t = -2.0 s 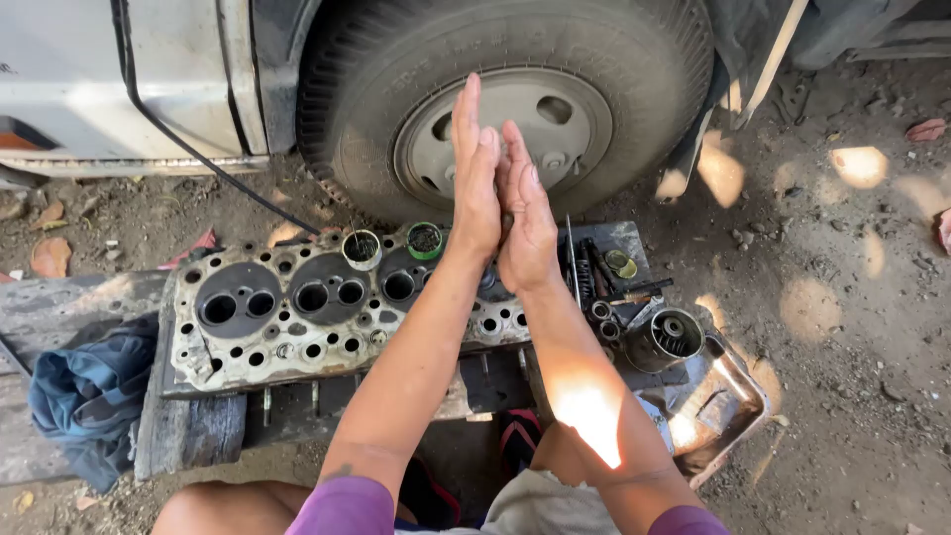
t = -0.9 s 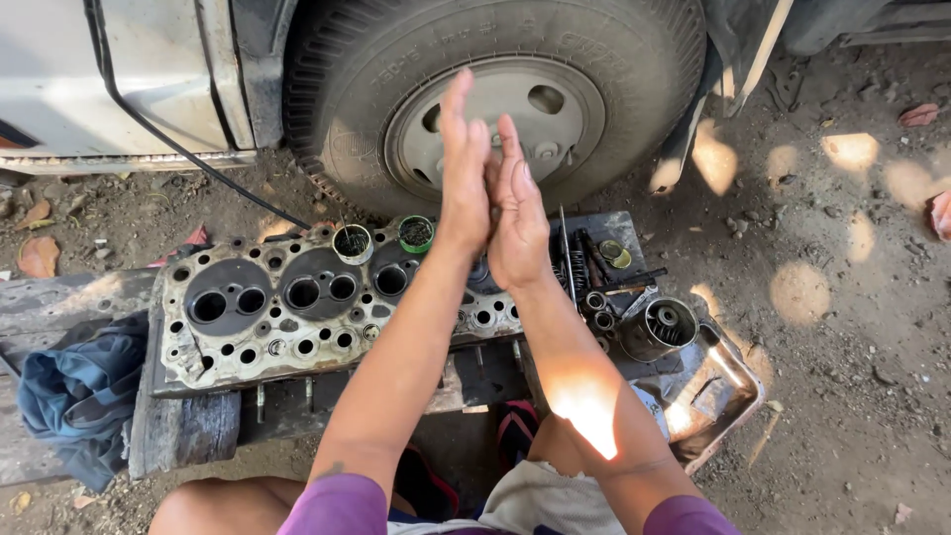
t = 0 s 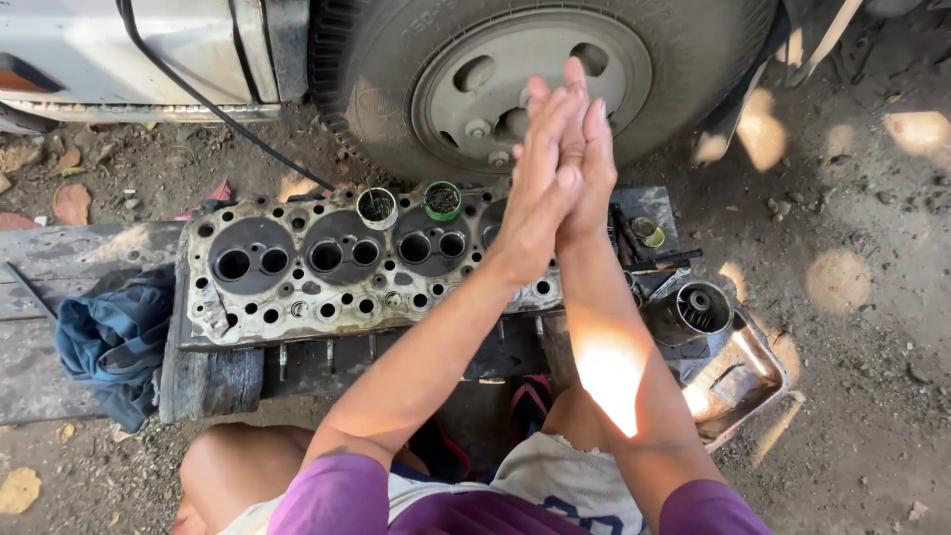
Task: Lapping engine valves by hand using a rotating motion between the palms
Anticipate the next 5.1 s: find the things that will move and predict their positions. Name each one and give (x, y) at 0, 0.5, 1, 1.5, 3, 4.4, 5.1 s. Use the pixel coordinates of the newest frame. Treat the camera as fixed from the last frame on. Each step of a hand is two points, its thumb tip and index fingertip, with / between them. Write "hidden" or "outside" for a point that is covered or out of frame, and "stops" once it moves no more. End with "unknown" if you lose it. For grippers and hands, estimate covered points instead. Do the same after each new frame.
wooden valve lapping stick with suction cup: (529, 185) (533, 181) (542, 199) (542, 188) (560, 178) (528, 193) (523, 214)
left hand: (549, 130)/(553, 72) (575, 174)/(568, 177) (573, 219)/(567, 213) (555, 208)/(526, 184) (545, 199)/(534, 175) (535, 204)/(521, 186) (489, 178)/(492, 172)
right hand: (603, 111)/(574, 69) (547, 189)/(520, 155) (524, 245)/(517, 223) (516, 246)/(519, 227) (514, 248)/(521, 232) (551, 200)/(547, 196) (590, 108)/(551, 116)

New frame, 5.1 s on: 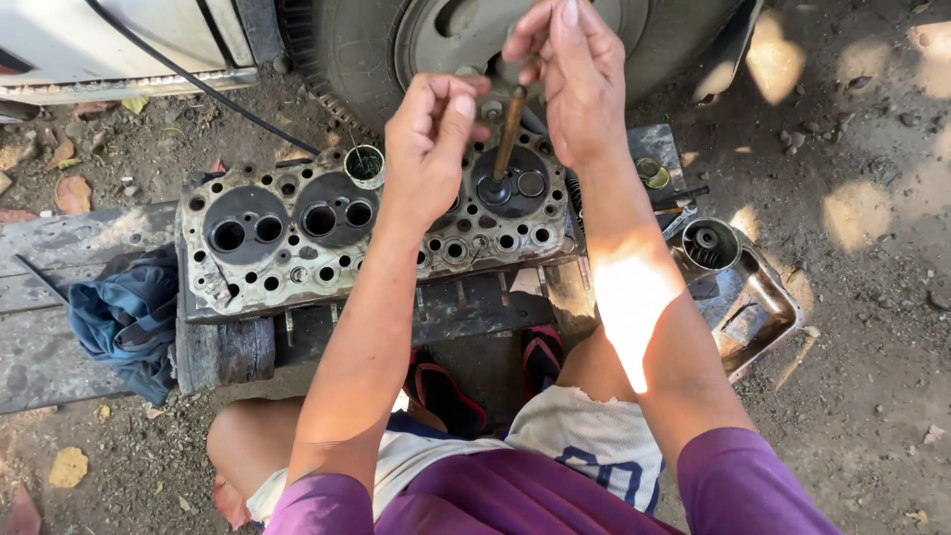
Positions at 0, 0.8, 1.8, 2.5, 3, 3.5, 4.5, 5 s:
wooden valve lapping stick with suction cup: (507, 141) hidden (501, 168) (499, 128) hidden hidden hidden hidden
left hand: (468, 103)/(471, 98) (542, 72)/outside (519, 39)/outside (510, 20)/outside (562, 116)/(545, 13) (554, 116)/(536, 22) (561, 110)/(539, 24) (562, 97)/(539, 14)
right hand: (568, 11)/(527, 28) outside (546, 40)/(487, 2) (533, 38)/outside (553, 20)/outside (543, 36)/outside (556, 22)/outside (554, 29)/outside

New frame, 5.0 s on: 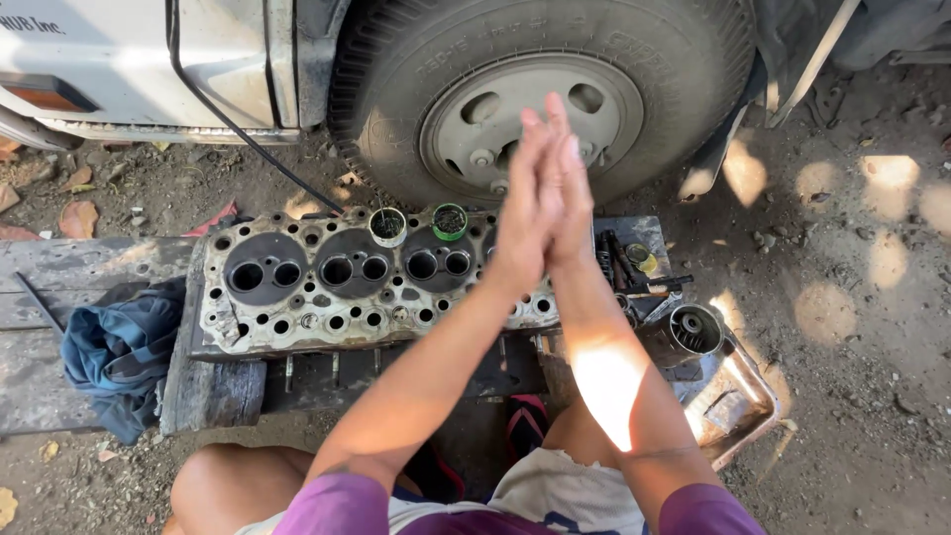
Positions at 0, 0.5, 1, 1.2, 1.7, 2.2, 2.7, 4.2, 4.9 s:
wooden valve lapping stick with suction cup: hidden (519, 217) (527, 224) (530, 227) (532, 228) (520, 223) hidden hidden (490, 242)
left hand: (577, 202)/(561, 136) (551, 135)/(533, 75) (569, 168)/(550, 109) (558, 157)/(550, 95) (559, 150)/(554, 86) (555, 120)/(556, 51) (589, 185)/(587, 107) (561, 166)/(547, 87) (411, 366)/(423, 351)
right hand: (570, 147)/(552, 103) (552, 151)/(527, 105) (575, 142)/(555, 100) (568, 146)/(538, 101) (569, 151)/(537, 108) (544, 151)/(519, 101) (574, 142)/(551, 94) (563, 146)/(528, 103) (696, 138)/(621, 84)

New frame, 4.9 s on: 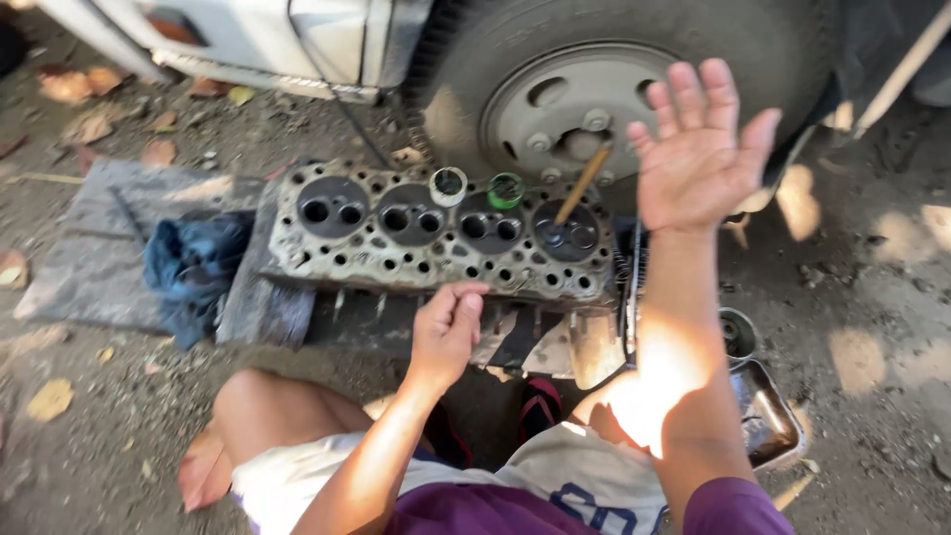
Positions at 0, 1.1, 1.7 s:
left hand: (473, 302)/(485, 292) (385, 321)/(398, 315) (218, 238)/(220, 225)
right hand: (777, 120)/(713, 66) (704, 377)/(601, 362) (508, 359)/(481, 306)

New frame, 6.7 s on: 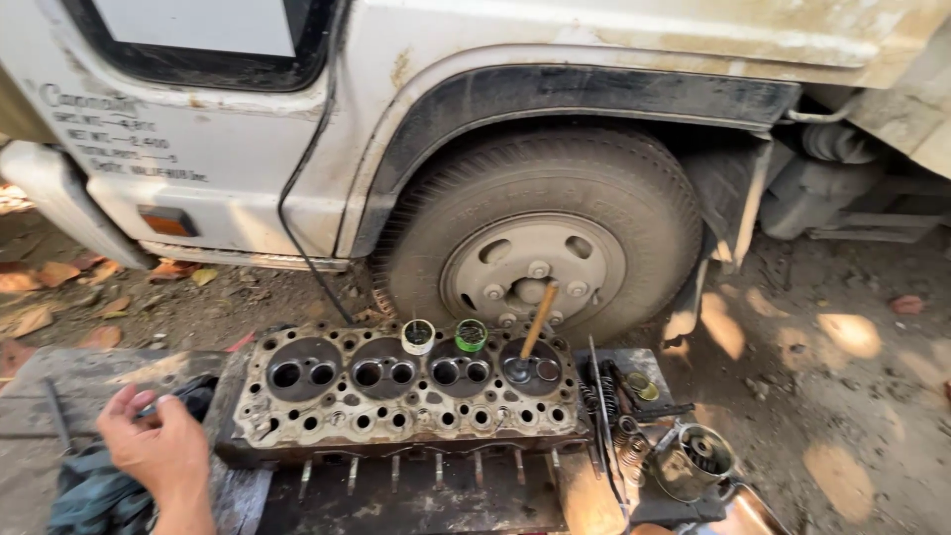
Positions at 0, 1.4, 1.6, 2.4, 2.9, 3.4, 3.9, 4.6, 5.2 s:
wooden valve lapping stick with suction cup: (536, 324) (536, 324) (536, 324) (526, 337) (527, 353) (527, 370) hidden hidden (533, 371)
blue cloth rag: (111, 476) (195, 412) (219, 406) (268, 430) stops
left hand: (162, 402)/(132, 389) (157, 401)/(152, 398) (185, 399)/(171, 387) (541, 294)/(521, 260) (546, 283)/(551, 257) (550, 288)/(547, 252) (575, 316)/(573, 275) (590, 328)/(576, 279) (554, 292)/(548, 254)

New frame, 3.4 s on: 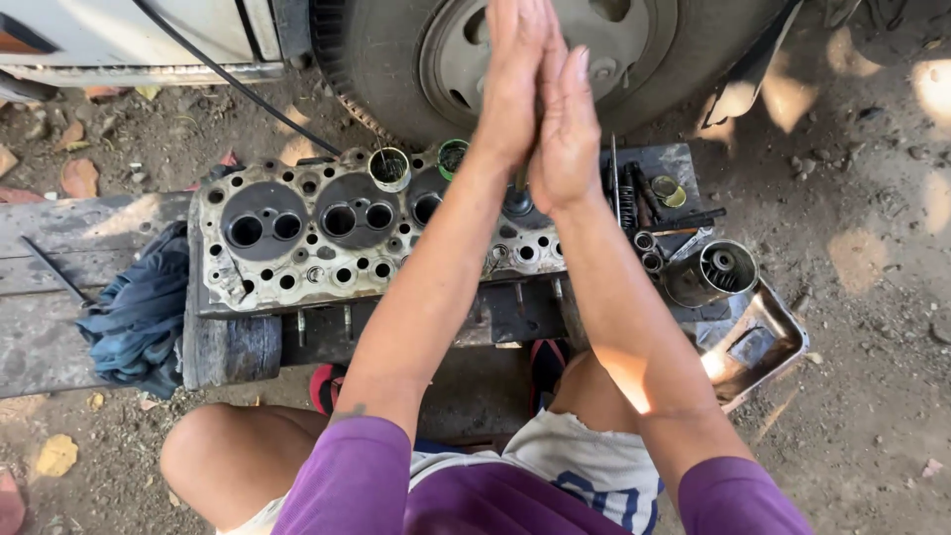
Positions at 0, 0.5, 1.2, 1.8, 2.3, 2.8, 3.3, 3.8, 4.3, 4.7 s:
left hand: (548, 52)/outside (585, 104)/(593, 20) (607, 124)/(597, 28) (552, 60)/outside (593, 109)/(589, 6) (597, 121)/(594, 20) (619, 169)/(618, 58) (601, 136)/(594, 33) (587, 122)/(594, 9) (541, 52)/outside
right hand: (594, 55)/(532, 10) (627, 38)/outside (655, 50)/outside (593, 77)/(544, 15) (626, 49)/outside (633, 66)/(585, 3) (609, 74)/(555, 27) (645, 62)/outside (617, 72)/(562, 20) (588, 79)/(565, 12)

